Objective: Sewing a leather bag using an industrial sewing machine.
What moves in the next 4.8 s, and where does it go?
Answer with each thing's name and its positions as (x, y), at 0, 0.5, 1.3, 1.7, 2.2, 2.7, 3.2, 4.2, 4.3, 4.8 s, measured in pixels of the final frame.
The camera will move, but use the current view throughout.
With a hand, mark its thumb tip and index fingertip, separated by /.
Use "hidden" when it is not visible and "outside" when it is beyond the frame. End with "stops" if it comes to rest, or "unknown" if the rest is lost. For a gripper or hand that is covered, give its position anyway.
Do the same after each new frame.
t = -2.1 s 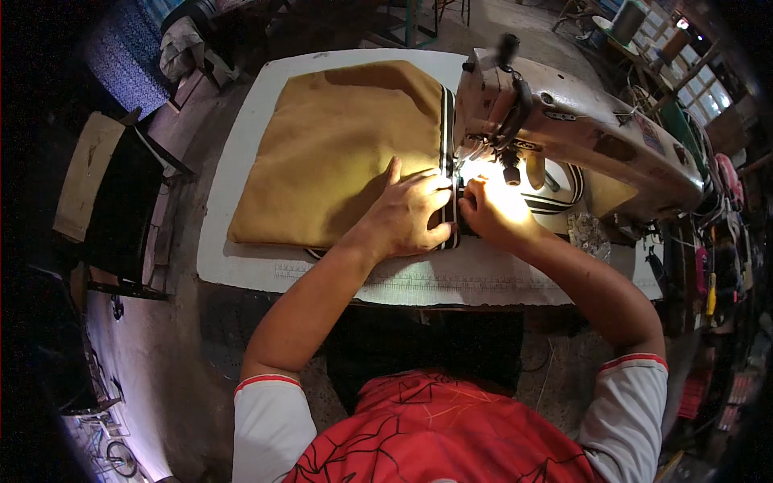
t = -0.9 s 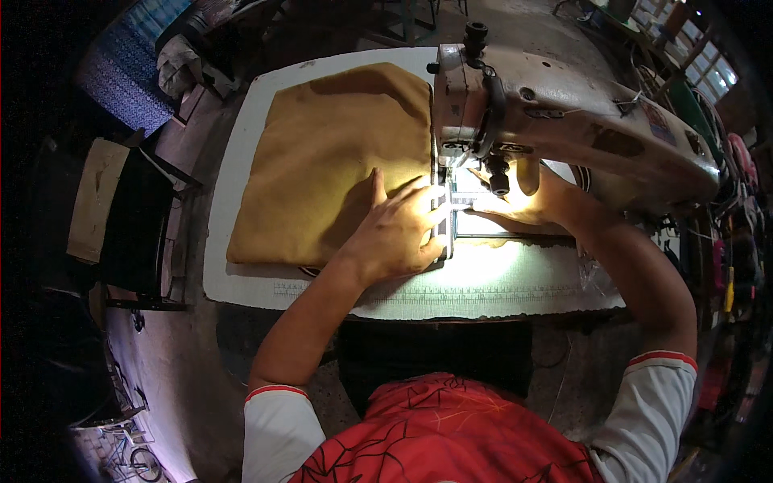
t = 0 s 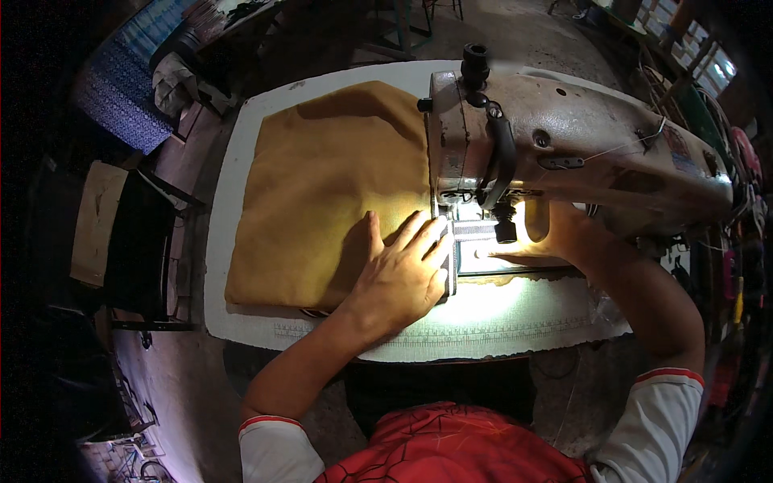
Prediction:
tan tote bag with striped handles: (338, 199) (334, 199) (334, 199) (335, 199) (336, 199) (336, 196) (335, 191) (337, 182) (335, 183) (336, 175)
right hand: (489, 246)/(502, 201) (485, 297)/(469, 239) (480, 297)/(468, 231) (480, 295)/(469, 233) (484, 297)/(469, 236) (484, 296)/(469, 235) (481, 284)/(466, 226) (490, 265)/(479, 215) (486, 266)/(474, 213) (491, 248)/(502, 211)

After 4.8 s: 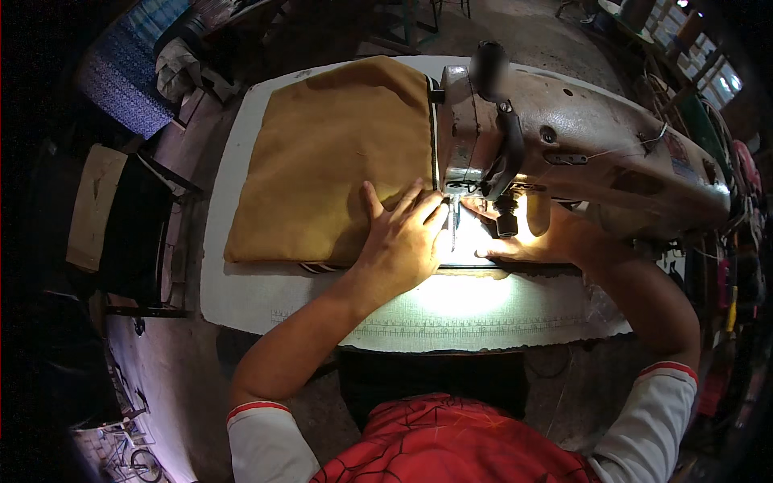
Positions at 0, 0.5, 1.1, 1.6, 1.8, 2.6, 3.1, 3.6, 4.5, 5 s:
tan tote bag with striped handles: (337, 164) (341, 162) (335, 162) (338, 159) (338, 158) (343, 154) (341, 155) (337, 160) (286, 168) (263, 173)
right hand: (487, 242)/(499, 206) (635, 399)/(616, 297) (724, 193)/(719, 180) (745, 193)/(737, 172) (742, 188)/(724, 169) (635, 284)/(647, 257) (615, 278)/(624, 258) (614, 279)/(624, 259) (730, 188)/(726, 177) (707, 138)/(702, 146)

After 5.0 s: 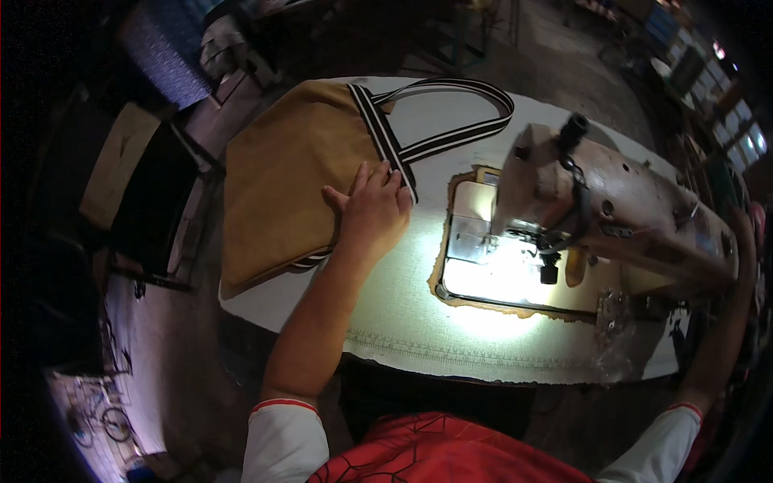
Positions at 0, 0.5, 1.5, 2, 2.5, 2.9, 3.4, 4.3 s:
tan tote bag with striped handles: (312, 173) (313, 167) (305, 168) (303, 167) (285, 160) (185, 258) (166, 344) (169, 341)
thread snips: hidden hidden (453, 228) (446, 212) (424, 230) (410, 234) (408, 245) (424, 254)
left hand: (404, 193)/(396, 177) (412, 188)/(404, 173) (421, 200)/(392, 158) (422, 209)/(403, 163) (232, 144)/(255, 140) (95, 222)/(118, 217) (67, 335)/(75, 326) (67, 333)/(81, 322)
right hand: (731, 205)/(725, 212) (703, 309)/(700, 295) (460, 248)/(473, 232) (445, 226)/(456, 227) (434, 241)/(431, 220) (406, 255)/(403, 216) (407, 260)/(404, 224) (346, 380)/(325, 369)

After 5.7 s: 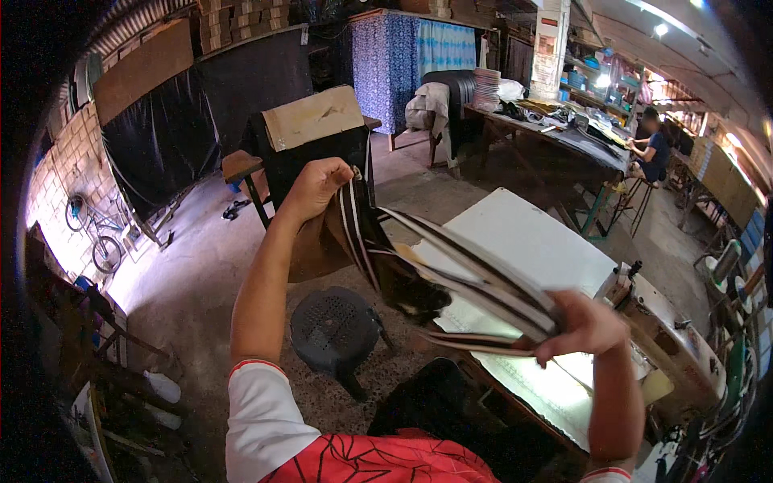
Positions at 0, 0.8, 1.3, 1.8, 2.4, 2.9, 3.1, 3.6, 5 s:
tan tote bag with striped handles: (368, 256) (324, 204) (307, 239) (346, 255) (404, 258) (464, 321) (464, 308) (428, 308) (441, 324)
left hand: (354, 168)/(346, 176) (279, 153)/(287, 116) (251, 156)/(256, 125) (299, 173)/(309, 148) (316, 180)/(321, 115) (403, 253)/(416, 227) (417, 233)/(422, 215) (384, 242)/(389, 221) (360, 268)/(366, 247)
right hand: (539, 359)/(515, 312) (578, 92)/(536, 38) outside (591, 69)/(548, 0) outside outside (514, 0)/outside (508, 289)/(515, 277) (526, 375)/(523, 364)

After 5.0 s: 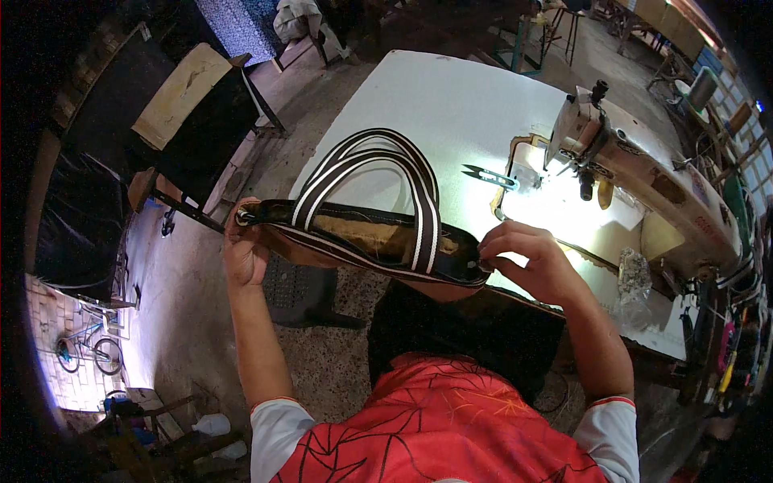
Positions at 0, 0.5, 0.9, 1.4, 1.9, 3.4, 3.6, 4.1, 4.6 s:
tan tote bag with striped handles: (362, 245) (354, 255) (349, 256) (390, 255) (374, 284) (399, 300) stops
left hand: (255, 228)/(251, 200) (258, 233)/(255, 202) (257, 233)/(249, 201) (336, 249)/(329, 221) (450, 312)/(445, 279) (447, 281)/(434, 289) (461, 278)/(447, 286) (465, 282)/(457, 293) (466, 291)/(448, 298)
right hand: (494, 264)/(484, 254) (463, 308)/(441, 285) (467, 310)/(437, 297) (461, 278)/(440, 260) (459, 288)/(436, 262) (474, 297)/(478, 293) (477, 297)/(476, 287) (481, 300)/(481, 290) (487, 304)/(490, 299)

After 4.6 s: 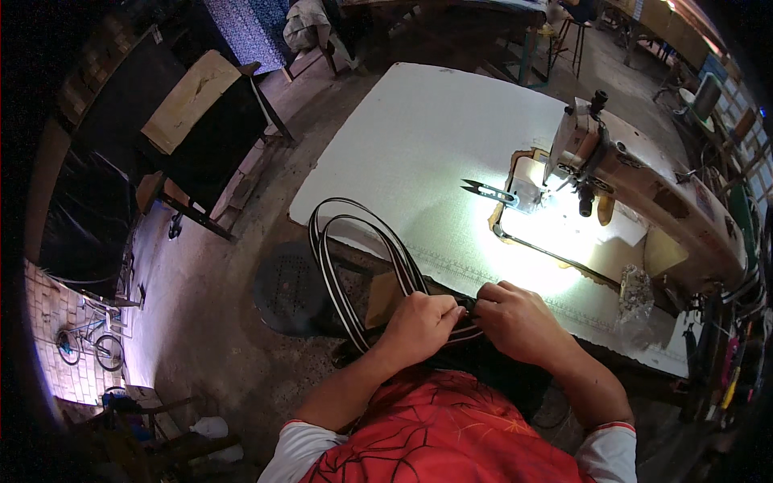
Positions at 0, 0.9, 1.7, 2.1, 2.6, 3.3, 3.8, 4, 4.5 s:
tan tote bag with striped handles: (393, 314) (391, 319) (414, 310) (418, 310) (393, 314) (419, 315) (420, 331) stops
left hand: (462, 308)/(443, 315) (461, 321)/(448, 326) (435, 355)/(449, 353) (399, 367)/(397, 359) (455, 317)/(457, 303) (459, 334)/(449, 335) (471, 356)/(465, 354) stops
right hand: (483, 322)/(486, 317) (482, 335)/(486, 329) (498, 307)/(498, 299) (502, 302)/(503, 294) (482, 323)/(478, 312) (480, 348)/(482, 341) (487, 370)/(489, 366) (483, 369)/(484, 364) (485, 367)/(486, 359)

